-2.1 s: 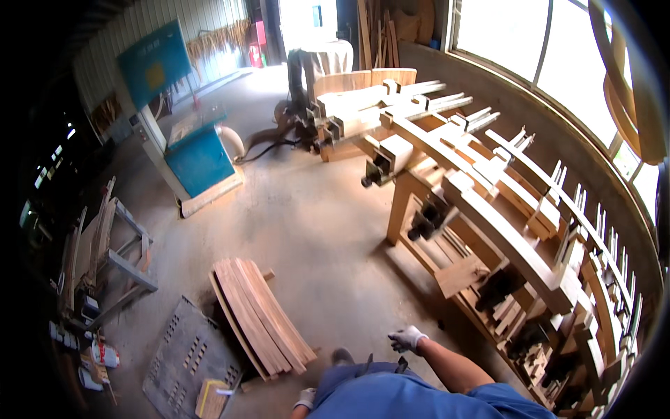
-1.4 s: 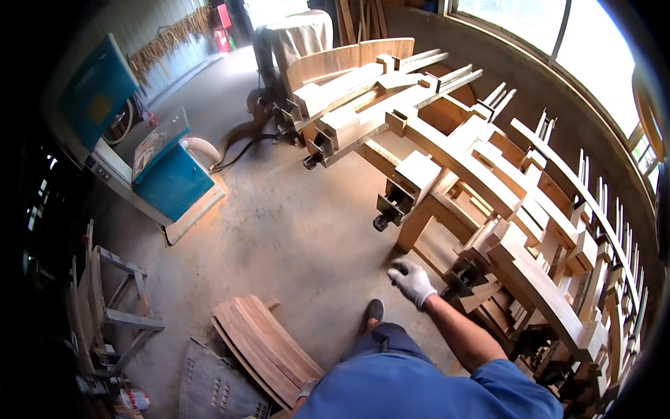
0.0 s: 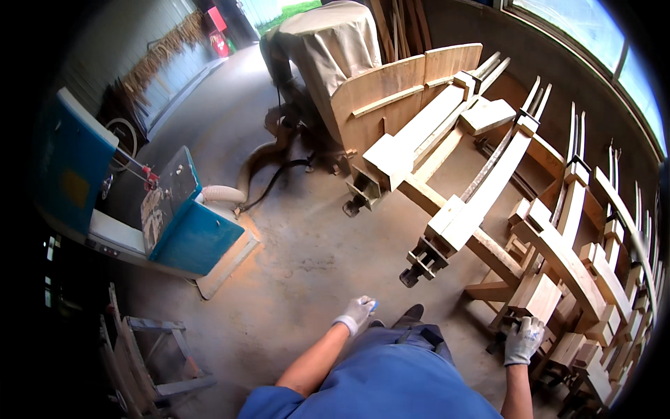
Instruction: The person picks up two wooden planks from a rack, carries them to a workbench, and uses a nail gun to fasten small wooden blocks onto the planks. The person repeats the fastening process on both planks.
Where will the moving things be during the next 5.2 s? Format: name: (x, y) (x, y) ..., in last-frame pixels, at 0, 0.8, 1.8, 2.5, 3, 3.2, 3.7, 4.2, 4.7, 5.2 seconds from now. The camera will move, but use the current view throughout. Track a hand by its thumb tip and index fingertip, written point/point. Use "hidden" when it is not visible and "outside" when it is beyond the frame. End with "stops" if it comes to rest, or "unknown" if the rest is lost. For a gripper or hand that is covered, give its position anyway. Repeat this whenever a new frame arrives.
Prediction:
left hand: (373, 303)/(375, 304) (382, 214)/(376, 193) (378, 205)/(382, 191) (383, 202)/(379, 185) (392, 185)/(376, 147) (392, 185)/(379, 147) (390, 185)/(381, 147) (377, 167)/(370, 149) (355, 185)/(356, 179) (379, 187)/(362, 174)
right hand: (515, 326)/(522, 323) (514, 338)/(528, 331) (514, 345)/(529, 341) (510, 341)/(525, 338) (508, 341)/(523, 335) (508, 339)/(523, 334) (508, 338)/(523, 333) (512, 339)/(527, 335) (515, 339)/(530, 335) (509, 328)/(524, 328)

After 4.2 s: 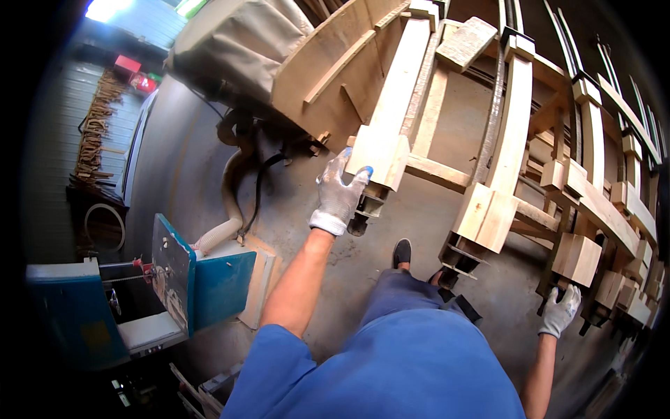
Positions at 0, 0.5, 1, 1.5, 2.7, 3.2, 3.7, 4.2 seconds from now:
left hand: (366, 171)/(347, 149) (347, 192)/(344, 183) (376, 188)/(349, 176) (371, 191)/(340, 171) (438, 235)/(442, 216) (438, 231)/(443, 209) (453, 237)/(440, 205) (552, 306)/(568, 286)
right hand: (558, 291)/(571, 284) (561, 289)/(574, 283) (554, 285)/(568, 281) (555, 290)/(569, 285) (541, 286)/(559, 281) (540, 281)/(557, 276) (542, 283)/(560, 277) (543, 315)/(550, 305)

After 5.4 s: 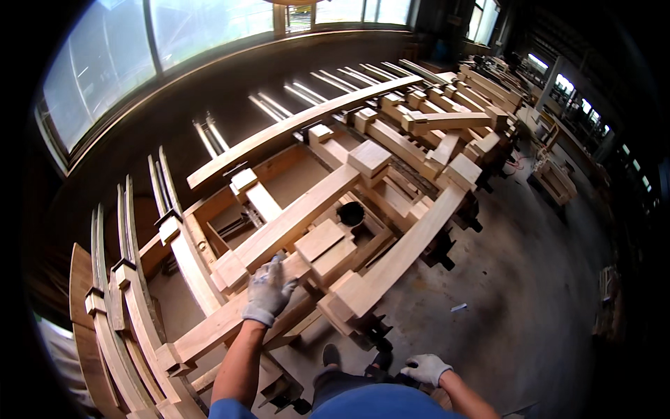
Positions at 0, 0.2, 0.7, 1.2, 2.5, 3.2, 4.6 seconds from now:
wooden plank with block ends: (408, 245) (408, 245) (408, 245) (413, 248) (475, 350) (463, 375) (463, 390)
wooden plank with block ends: (245, 308) (245, 308) (245, 308) (243, 303) (287, 270) (281, 280) (451, 305)
left hand: (297, 283)/(276, 257) (295, 286)/(270, 257) (286, 289)/(269, 258) (291, 291)/(272, 259) (327, 265)/(311, 242) (293, 297)/(276, 266) (460, 316)/(443, 307)
right hand: (402, 371)/(407, 364) (411, 339)/(414, 334) (424, 231)/(407, 232) (425, 229)/(416, 229) (475, 368)/(472, 357) (464, 389)/(463, 379) (456, 393)/(454, 401)

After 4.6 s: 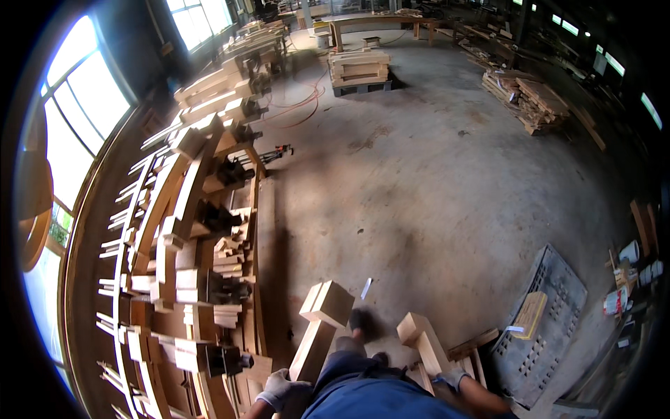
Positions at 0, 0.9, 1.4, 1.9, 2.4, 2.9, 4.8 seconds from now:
wooden plank with block ends: (438, 367) (464, 291) (488, 217) (487, 179) (480, 148) (478, 109) (435, 50)
wooden plank with block ends: (298, 377) (329, 260) (373, 190) (386, 153) (398, 109) (412, 97) (395, 48)
left hand: (311, 385)/(298, 380) (340, 259)/(324, 264) (382, 189)/(369, 195) (391, 154)/(383, 161) (405, 110)/(392, 115) (417, 98)/(409, 104) (397, 48)/(394, 52)
right hand: (432, 378)/(443, 375) (464, 289)/(471, 300) (485, 214)/(494, 224) (483, 177)/(493, 187) (481, 144)/(489, 153) (477, 106)/(483, 111) (437, 48)/(441, 50)

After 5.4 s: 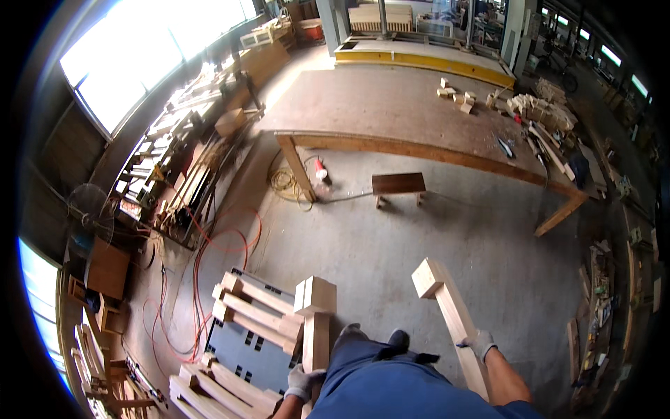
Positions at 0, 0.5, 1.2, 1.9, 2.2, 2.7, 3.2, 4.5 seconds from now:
wooden plank with block ends: (463, 335) (451, 230) (450, 199) (437, 204) (425, 168) (372, 134) (362, 132) (364, 129)
wooden plank with block ends: (314, 367) (313, 281) (326, 183) (363, 118) (364, 113) stops
left hand: (323, 371)/(313, 369) (320, 285)/(306, 285) (333, 181)/(320, 179) (368, 118)/(369, 111) (377, 134)/(381, 134) (333, 132)/(340, 122) (344, 138)/(349, 124) (360, 138)/(361, 120)
right hand: (460, 344)/(469, 336) (448, 232)/(454, 229) (454, 193)/(447, 203) (446, 198)/(439, 208) (435, 159)/(430, 172) (365, 135)/(356, 148) (389, 194)/(387, 202) (378, 254)/(376, 261)

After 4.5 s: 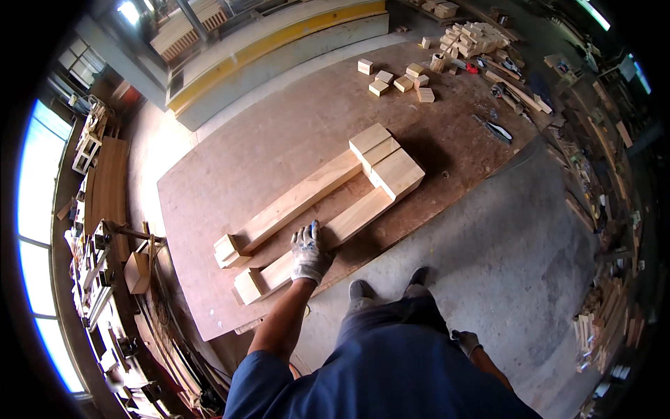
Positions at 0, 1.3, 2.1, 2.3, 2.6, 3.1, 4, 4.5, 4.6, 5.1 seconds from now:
wooden plank with block ends: (331, 233) (326, 239) (344, 225) (342, 225) (340, 227) (344, 227) (343, 235) stops
long metal pliers: (495, 130) (495, 130) (495, 130) (495, 130) (488, 126) (496, 149) (461, 173) (458, 171) (459, 172) (459, 178)
left hand: (337, 248)/(316, 222) (379, 220)/(355, 207) (376, 199)/(363, 202) (372, 195)/(361, 200) (372, 194)/(360, 202) (384, 188)/(367, 198) (398, 222)/(380, 201) stops
right hand: (452, 331)/(452, 335) (490, 245)/(488, 251) (496, 152)/(502, 136) (496, 150)/(496, 132) (496, 146)/(495, 134) (494, 164)/(479, 170) (475, 192)/(474, 192) (476, 180)/(473, 176) (475, 188)/(475, 185) (470, 202)/(478, 204)

